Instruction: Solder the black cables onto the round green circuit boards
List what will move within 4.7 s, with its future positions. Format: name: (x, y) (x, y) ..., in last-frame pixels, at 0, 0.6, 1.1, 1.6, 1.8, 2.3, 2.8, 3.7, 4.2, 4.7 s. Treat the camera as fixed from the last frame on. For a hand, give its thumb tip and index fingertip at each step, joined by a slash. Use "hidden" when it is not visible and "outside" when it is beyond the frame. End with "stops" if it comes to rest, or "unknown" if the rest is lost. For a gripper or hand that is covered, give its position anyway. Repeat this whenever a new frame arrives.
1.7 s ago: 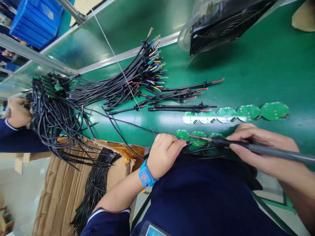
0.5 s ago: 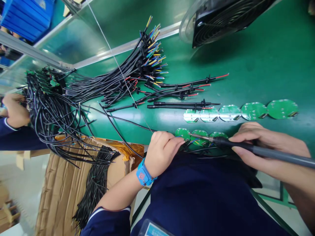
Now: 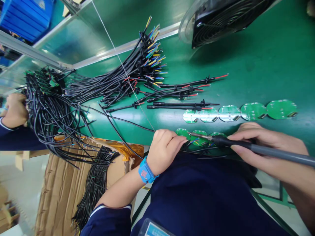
soldering iron: (253, 147) (279, 127) (310, 138) (287, 142) (279, 143) (265, 145) (259, 144) (253, 138) (282, 137) (290, 141)
thin silver solder wire: (123, 67) (93, 23) (164, 43) stops
short black cable with red lead: hidden hidden hidden hidden (172, 129) (173, 136) (169, 138) (160, 139) hidden hidden
left hand: (184, 142)/(184, 138) (179, 85)/(182, 78) (202, 81)/(201, 81) (184, 91)/(195, 82) (186, 137)/(189, 134) (185, 137)/(184, 136) (185, 136)/(183, 136) (185, 134)/(183, 137) (191, 123)/(188, 122) (204, 111)/(203, 111)
right hand: (232, 146)/(230, 139) (277, 128)/(280, 121) (276, 125)/(291, 122) unknown

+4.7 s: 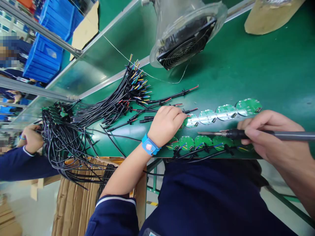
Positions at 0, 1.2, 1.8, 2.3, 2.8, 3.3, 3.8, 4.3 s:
soldering iron: (256, 135) (251, 140) (249, 138) (249, 140) (256, 136) (265, 135) (286, 138) (295, 141)
short black cable with red lead: (165, 119) (162, 141) (162, 139) (162, 140) (160, 144) (150, 145) stops
short black cable with red lead: (170, 114) (170, 114) (170, 114) (170, 114) (170, 114) (170, 114) (172, 118) (177, 132)
left hand: (184, 120)/(185, 119) (188, 141)/(187, 141) (188, 145)/(189, 143) (189, 144)/(189, 144) (190, 143)/(189, 144) (191, 138)/(189, 136) (200, 120)/(200, 119) (207, 139)/(208, 142)
right hand: (242, 130)/(250, 132) (227, 140)/(230, 137) (229, 137)/(234, 137) (229, 139)/(234, 138) (250, 130)/(257, 132) (256, 136)/(269, 132) (258, 134)/(270, 132) (251, 139)/(261, 138)

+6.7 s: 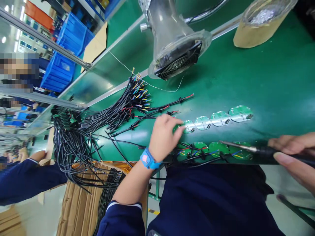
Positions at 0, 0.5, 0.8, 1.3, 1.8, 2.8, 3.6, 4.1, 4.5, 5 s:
soldering iron: hidden (312, 165) outside (309, 162) (311, 165) (313, 167) outside outside outside outside
short black cable with red lead: (165, 120) (181, 137) (188, 138) (189, 138) (188, 138) (190, 142) hidden hidden hidden hidden
short black cable with red lead: hidden (161, 115) (161, 115) (161, 115) (161, 115) (161, 115) (157, 123) (207, 138) stops
left hand: (185, 129)/(185, 126) (203, 142)/(208, 138) (221, 146)/(222, 145) (221, 145)/(220, 146) (220, 146)/(219, 148) (224, 146)/(217, 152) (175, 127)/(175, 122) (240, 150)/(244, 145) (245, 150)/(244, 151) (245, 150)/(243, 150)

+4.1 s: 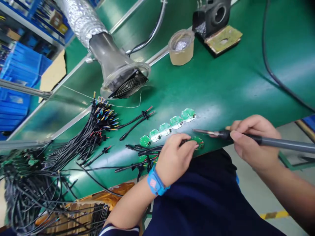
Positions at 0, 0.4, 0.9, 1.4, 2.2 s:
soldering iron: (253, 140) (266, 142) (262, 143) (259, 142) (260, 139)
left hand: (192, 146)/(194, 142) (197, 145)/(198, 146) (198, 145)/(197, 145) (198, 145)/(198, 146) (197, 144)/(196, 148)
right hand: (229, 134)/(239, 133) (241, 141)/(251, 140) (238, 145)/(248, 140) (240, 141)/(249, 139) (245, 138)/(256, 136)

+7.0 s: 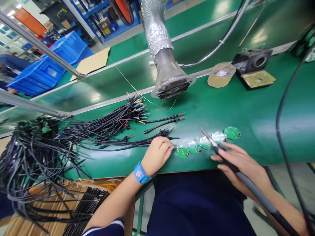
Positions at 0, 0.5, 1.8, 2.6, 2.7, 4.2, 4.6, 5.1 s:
soldering iron: (244, 178) (230, 193) (225, 191) (224, 184) (224, 183) (223, 183) (229, 177) (241, 164)
long black cable with coloured leads: (133, 146) (142, 146) (144, 145) (145, 146) (145, 146) (147, 145) (147, 146) (152, 145)
long black cable with coloured leads: (135, 143) (135, 143) (135, 143) (135, 143) (135, 143) (135, 143) (135, 143) (145, 142)
left hand: (174, 148)/(175, 147) (182, 157)/(180, 160) (182, 156)/(181, 157) (181, 155)/(182, 156) (182, 155)/(182, 156) (182, 153)/(182, 156) (181, 153)/(180, 157) (176, 139)/(175, 135)
right hand: (221, 166)/(217, 155) (214, 183)/(212, 177) (209, 179)/(208, 175) (209, 174)/(208, 167) (209, 174)/(207, 167) (205, 172)/(204, 170) (216, 172)/(216, 165) (235, 164)/(240, 160)

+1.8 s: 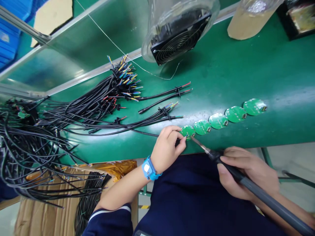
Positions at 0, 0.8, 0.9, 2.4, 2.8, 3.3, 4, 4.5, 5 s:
soldering iron: (241, 178) (241, 171) (241, 171) (239, 170) (247, 162) (263, 146) (270, 172) (261, 173) (265, 169)
long black cable with coloured leads: (135, 130) (137, 132) (137, 132) (140, 130) (140, 131) (147, 129) stops
long black cable with coloured leads: (135, 127) (135, 127) (135, 127) (135, 127) (135, 127) (137, 125) (156, 126) stops
left hand: (184, 139)/(184, 139) (184, 137)/(185, 138) (185, 137)/(185, 138) (185, 135)/(185, 139) (184, 134)/(183, 140) (178, 118)/(177, 114) (200, 135)/(203, 133) stops
right hand: (218, 164)/(219, 161) (219, 158)/(220, 152) (218, 158)/(219, 152) (213, 156)/(213, 154) (228, 156)/(231, 149) (253, 145)/(263, 141) (247, 164)/(253, 158) (233, 160)/(236, 158) (242, 162)/(243, 154)

